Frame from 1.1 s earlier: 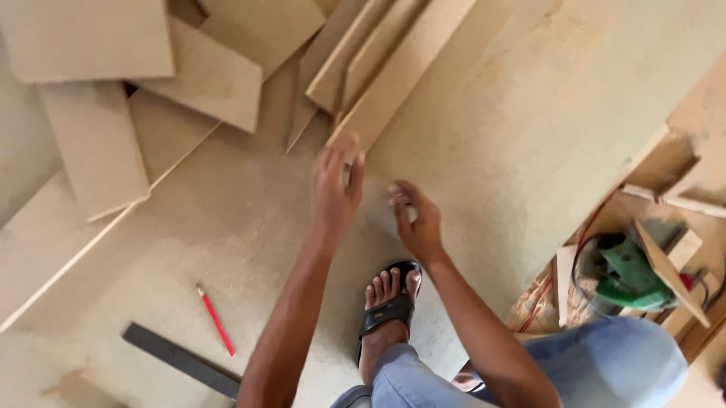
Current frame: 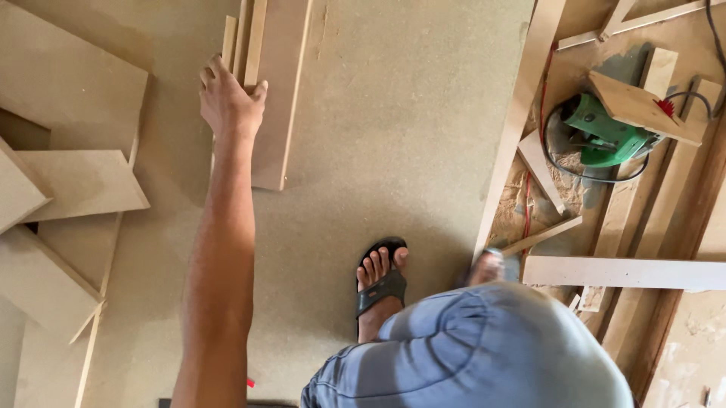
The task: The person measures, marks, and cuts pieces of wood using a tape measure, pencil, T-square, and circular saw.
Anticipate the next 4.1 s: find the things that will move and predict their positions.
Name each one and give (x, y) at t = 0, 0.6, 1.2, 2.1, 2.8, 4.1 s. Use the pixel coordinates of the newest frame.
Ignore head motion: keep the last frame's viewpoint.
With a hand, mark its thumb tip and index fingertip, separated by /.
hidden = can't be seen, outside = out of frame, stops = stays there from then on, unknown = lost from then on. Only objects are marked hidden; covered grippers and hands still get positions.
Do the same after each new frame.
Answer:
bundle of narrow MDF strips: (242, 62) (300, 64) (232, 120) (304, 89) (302, 98) (236, 42)
long MDF plank: (282, 79) (333, 90) (394, 104) (402, 101) (341, 95) (271, 28)
left hand: (266, 87)/(213, 60) (315, 99)/(282, 86) (267, 148)/(233, 135) (326, 105)/(280, 82) (311, 101)/(315, 100) (296, 146)/(287, 127)
right hand: (598, 210)/(607, 188) (339, 118)/(338, 83) (341, 111)/(347, 75) (395, 133)/(399, 115) (308, 154)/(316, 124) (325, 79)/(333, 68)

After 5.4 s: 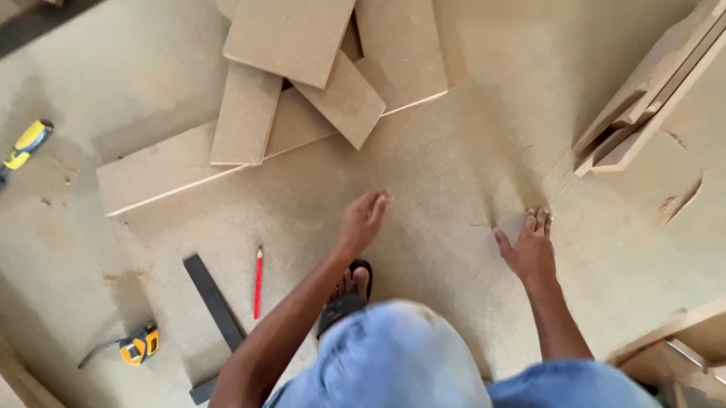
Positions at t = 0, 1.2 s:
wide rectangular MDF panel: (289, 28) (263, 18)
left hand: (383, 199)/(386, 194) (222, 31)/(211, 52)
right hand: (496, 232)/(534, 210) (280, 18)/(294, 37)

